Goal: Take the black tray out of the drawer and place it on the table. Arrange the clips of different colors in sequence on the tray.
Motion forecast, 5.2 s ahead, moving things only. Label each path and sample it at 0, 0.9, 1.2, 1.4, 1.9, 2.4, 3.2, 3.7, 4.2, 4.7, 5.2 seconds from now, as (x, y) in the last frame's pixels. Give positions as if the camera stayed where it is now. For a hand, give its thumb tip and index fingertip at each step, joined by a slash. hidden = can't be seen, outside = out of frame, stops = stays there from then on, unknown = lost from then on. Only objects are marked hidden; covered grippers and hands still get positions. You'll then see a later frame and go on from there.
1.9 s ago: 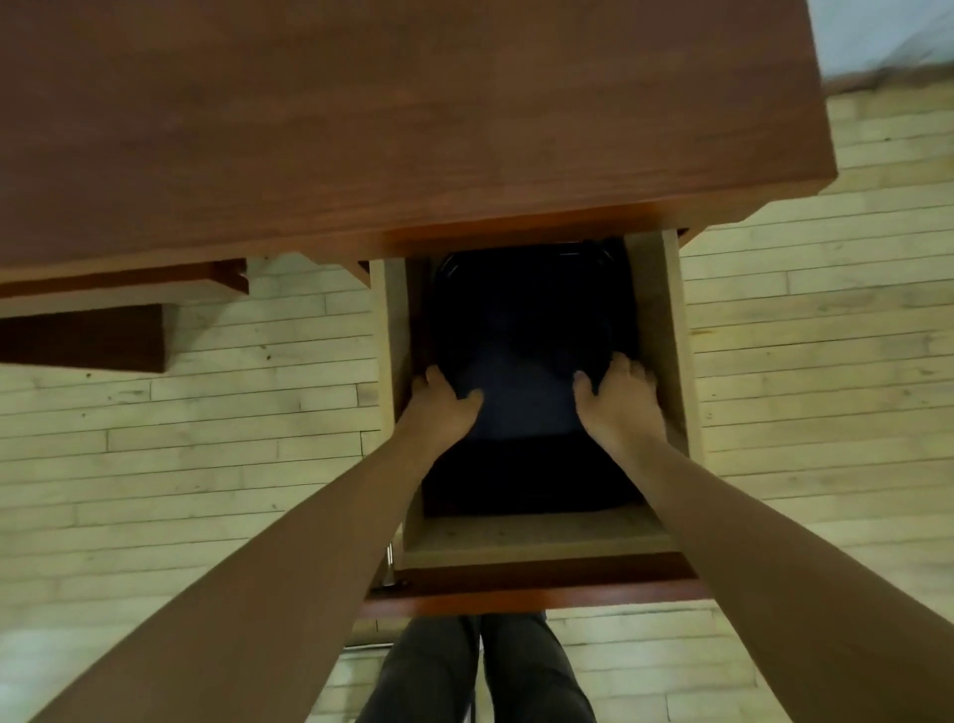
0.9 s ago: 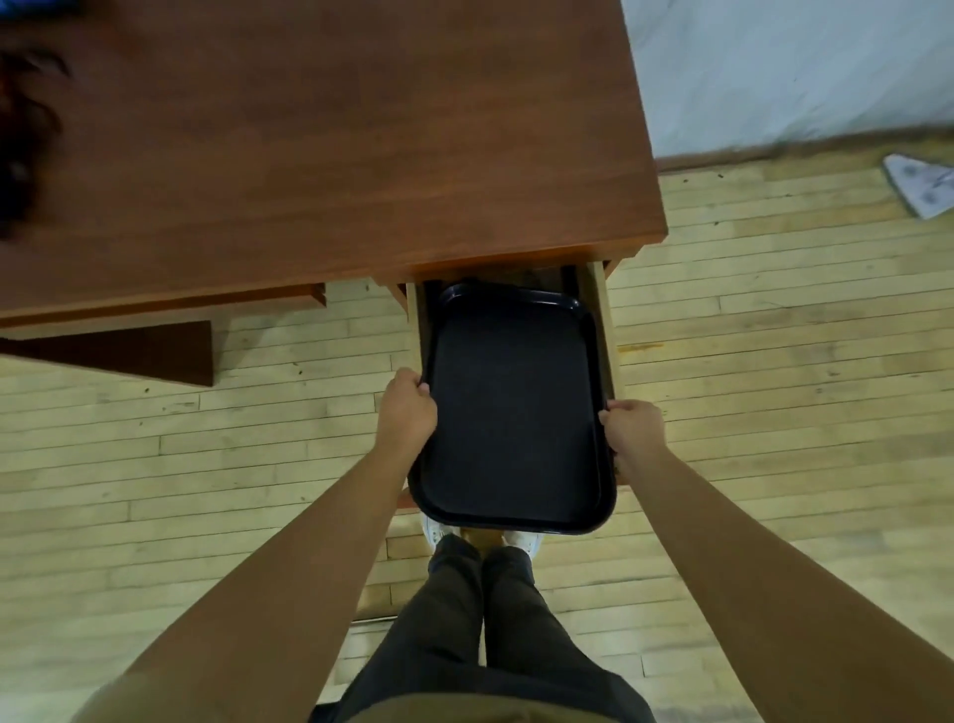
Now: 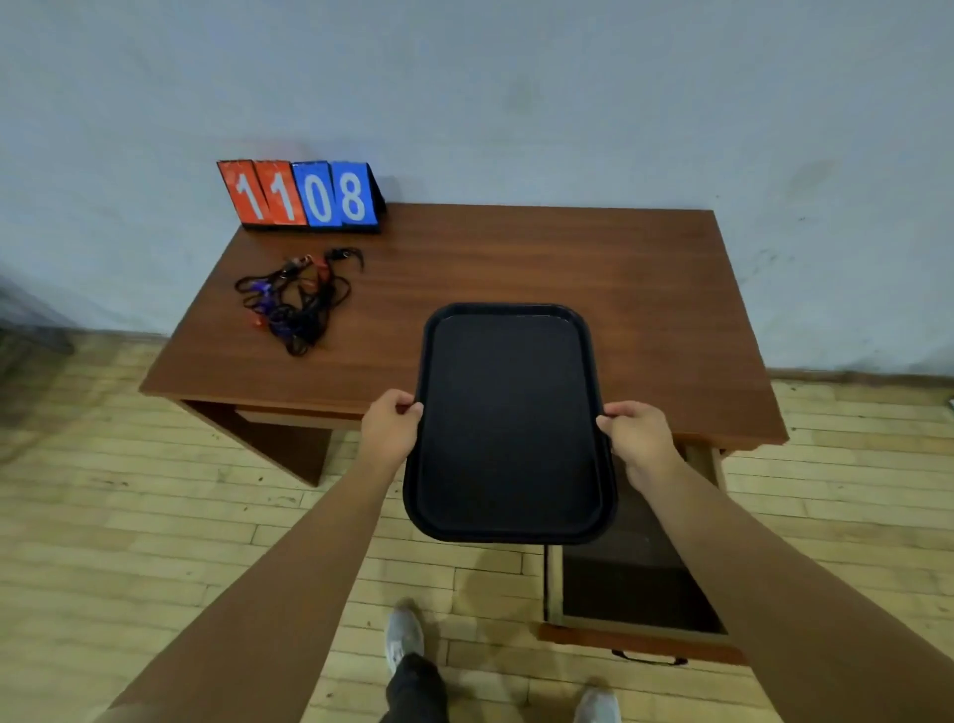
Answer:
black plastic tray: (510, 422) (445, 338) (463, 327) (470, 330) (471, 330) (459, 336) stops
red whistle-shaped clip: (258, 321) (258, 321) (258, 321) (258, 321) (258, 321) (258, 321) (258, 321) (252, 314) (246, 308) (240, 302) (279, 288)
left hand: (414, 402)/(414, 401) (377, 330)/(377, 330) (397, 326)/(397, 327) (405, 328)/(403, 330) (444, 271)/(430, 263) (400, 282)/(400, 291) (362, 338)/(365, 346) (277, 276)/(282, 277) (262, 329)/(266, 319) (233, 304)/(243, 295) (274, 284)/(280, 269)
right hand: (604, 423)/(600, 412) (512, 341)/(514, 337) (525, 329)/(526, 328) (530, 334)/(530, 330) (528, 376)/(534, 386) (538, 365)/(533, 361) (540, 309)/(546, 306) (378, 272)/(384, 271) (304, 280)/(306, 275) (311, 276)/(317, 271) (298, 272)/(304, 269)

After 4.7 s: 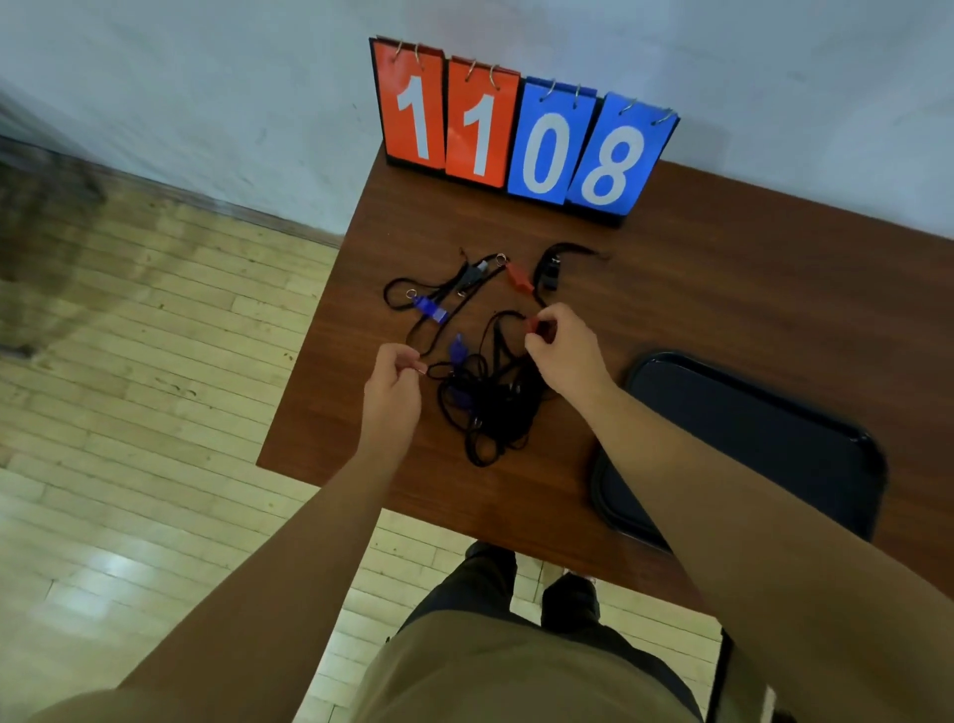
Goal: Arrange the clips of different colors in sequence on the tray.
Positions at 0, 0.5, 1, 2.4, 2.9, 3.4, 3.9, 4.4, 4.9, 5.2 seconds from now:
red whistle-shaped clip: (534, 323) (559, 362) (659, 378) (719, 412) (706, 400) (695, 388) (707, 382) (711, 386) stops
red whistle-shaped clip: (416, 367) (491, 373) (585, 361) (669, 392) (672, 387) (681, 383) (692, 376) (695, 380) stops
left hand: (408, 376)/(423, 359) (485, 365)/(500, 340) (586, 358)/(590, 340) (682, 402)/(664, 382) (674, 397)/(666, 387) (683, 396)/(676, 385) (699, 389)/(686, 378) (594, 334)/(587, 324) (517, 278)/(534, 259) (506, 295)/(517, 281)
right hand: (530, 333)/(534, 316) (548, 379)/(553, 366) (679, 377)/(676, 361) (721, 422)/(727, 412) (710, 408)/(716, 408) (705, 395)/(705, 396) (716, 388)/(716, 391) (703, 343)/(701, 339) (576, 284)/(576, 252) (570, 308)/(558, 267)

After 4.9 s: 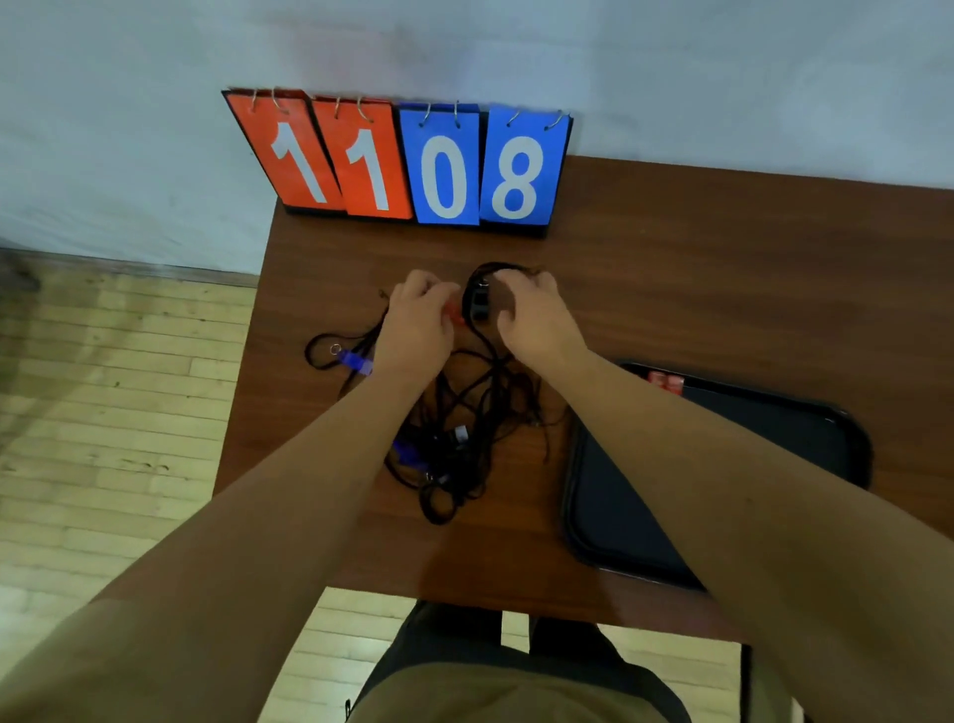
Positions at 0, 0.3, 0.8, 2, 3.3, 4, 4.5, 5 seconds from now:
red whistle-shaped clip: (455, 313) (452, 327) (461, 332) (621, 381) (644, 390) (660, 393) stops
black whistle-shaped clip: (480, 301) (488, 315) (530, 341) (728, 419) (696, 402) (709, 405) stops
black clip with gray tip: (459, 438) (459, 438) (459, 438) (459, 438) (459, 438) (459, 438) (459, 438) (482, 430)
left hand: (439, 317)/(454, 292) (436, 333)/(445, 315) (469, 342)/(453, 337) (628, 391)/(628, 383) (639, 392)/(636, 377) (646, 391)/(638, 377) (401, 409)/(404, 392) (402, 407)/(393, 383)
right hand: (504, 311)/(499, 275) (506, 335)/(485, 293) (534, 321)/(535, 332) (729, 420)/(733, 410) (696, 403)/(705, 390) (736, 401)/(740, 386) (520, 423)/(521, 402) (464, 446)/(457, 425)

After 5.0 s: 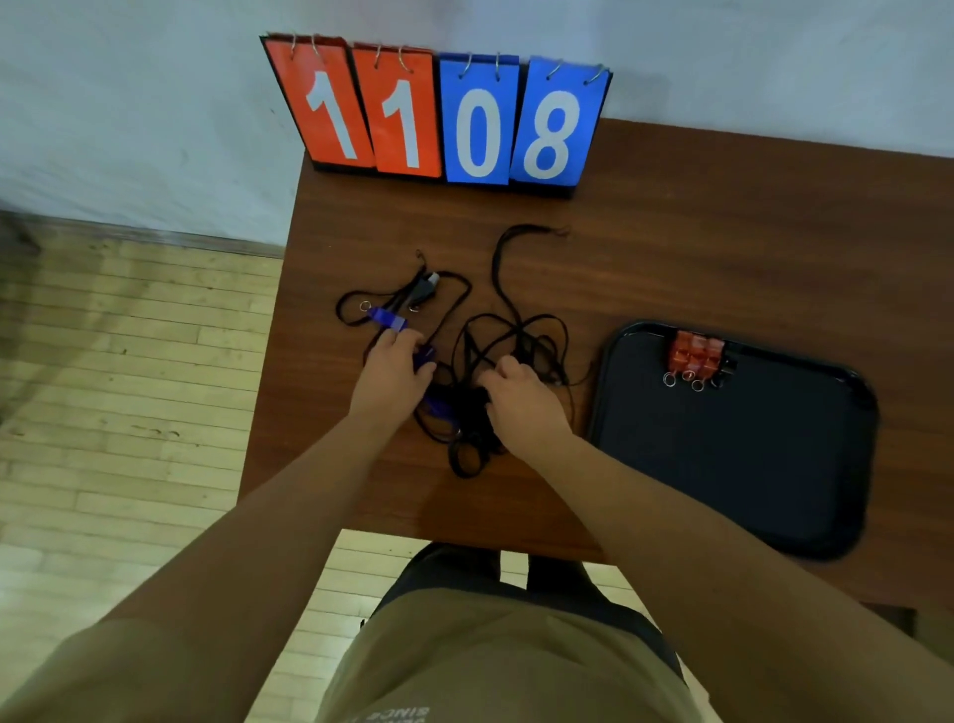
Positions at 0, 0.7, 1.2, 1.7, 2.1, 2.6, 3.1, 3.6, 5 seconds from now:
blue whistle-shaped clip: (423, 356) (431, 346) (583, 352) (656, 351) (651, 345) (653, 343) (665, 348) (672, 349) (673, 352)
black clip with gray tip: (517, 382) (558, 364) (664, 394) (773, 408) (757, 381) (752, 372) stops
blue whistle-shaped clip: (440, 405) (440, 405) (440, 405) (440, 405) (440, 405) (440, 405) (440, 405) (440, 405) (460, 412)
left hand: (431, 363)/(422, 340) (446, 352)/(436, 325) (593, 358)/(601, 334) (664, 362)/(654, 349) (657, 354)/(638, 334) (648, 350)/(641, 336) (664, 354)/(658, 343) (674, 353)/(660, 336) (399, 342)/(395, 320)
right hand: (492, 401)/(484, 381) (551, 365)/(559, 354) (674, 392)/(652, 367) (780, 404)/(777, 399) (755, 379)/(761, 377) (751, 385)/(758, 379) (752, 374)/(752, 366) (758, 376)/(767, 365) (464, 416)/(466, 386)

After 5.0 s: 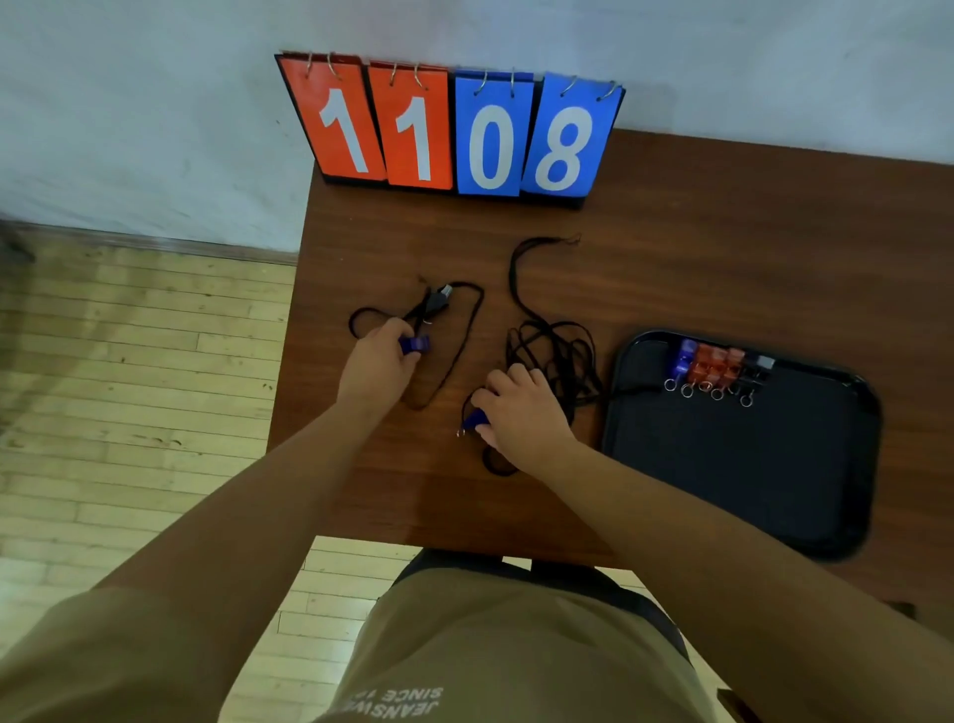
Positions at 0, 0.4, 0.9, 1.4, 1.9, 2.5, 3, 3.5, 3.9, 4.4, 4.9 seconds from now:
blue whistle-shaped clip: (413, 344) (420, 351) (511, 377) (570, 382) (677, 364) (670, 351) (678, 357) stops
blue whistle-shaped clip: (475, 422) (510, 384) (572, 377) (675, 404) (795, 421) (775, 381) (767, 376) (770, 375) (790, 380) stops
bunch of black lanyards: (549, 376) (549, 376) (549, 376) (549, 376) (549, 376) (549, 376) (549, 376) (549, 376) (549, 376) (549, 376) (534, 398)
left hand: (414, 353)/(409, 331) (430, 355)/(419, 347) (542, 376)/(537, 372) (580, 389)/(587, 385) (682, 367)/(666, 361) (674, 359)/(656, 348) (672, 374)/(663, 347) (675, 367)/(667, 341) (640, 381)/(630, 360) (478, 356)/(473, 344) (451, 321)/(440, 292)
right hand: (480, 426)/(481, 396) (498, 389)/(504, 382) (569, 396)/(568, 366) (695, 415)/(688, 385) (822, 421)/(817, 409) (794, 384)/(799, 381) (787, 382)/(786, 380) (786, 382)/(789, 375) (799, 378)/(803, 368) (598, 368)/(603, 349) (525, 414)/(554, 378)

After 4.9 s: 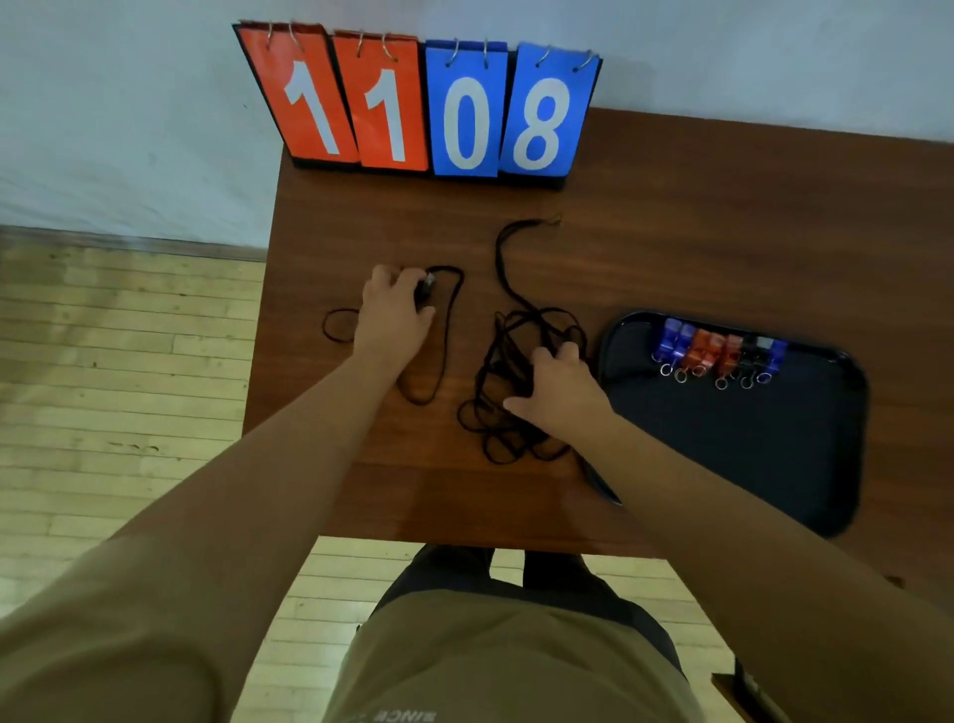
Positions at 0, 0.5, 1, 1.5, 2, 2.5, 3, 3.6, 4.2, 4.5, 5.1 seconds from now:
blue whistle-shaped clip: (683, 344) (683, 344) (683, 344) (683, 344) (683, 344) (683, 344) (685, 342) (667, 357) (668, 366) (667, 372) (671, 360)
black clip with gray tip: (423, 288) (447, 318) (568, 360) (811, 385) (800, 370) (792, 354) (808, 356) (808, 356) (808, 356) (808, 356) hidden
bunch of black lanyards: (519, 385) (516, 366) (513, 356) (513, 356) (513, 356) (513, 356) (513, 356) (518, 356) (526, 354) (527, 355) (543, 357)
left hand: (431, 307)/(419, 278) (451, 326)/(448, 303) (567, 355)/(562, 360) (655, 353)/(652, 342) (659, 360)/(640, 325) (655, 363)/(645, 331) (630, 387)/(623, 356) (613, 392)/(609, 387) (585, 397)/(579, 399) (612, 381)/(602, 358) (683, 374)/(668, 352)
right hand: (510, 401)/(539, 363) (533, 347)/(548, 325) (583, 351)/(569, 339) (813, 375)/(803, 364) (801, 370)/(812, 361) (800, 360)/(800, 355) (696, 390)/(687, 347) (675, 397)/(659, 360) (680, 381)/(678, 361) (684, 390)/(673, 366) (759, 384)/(778, 358)

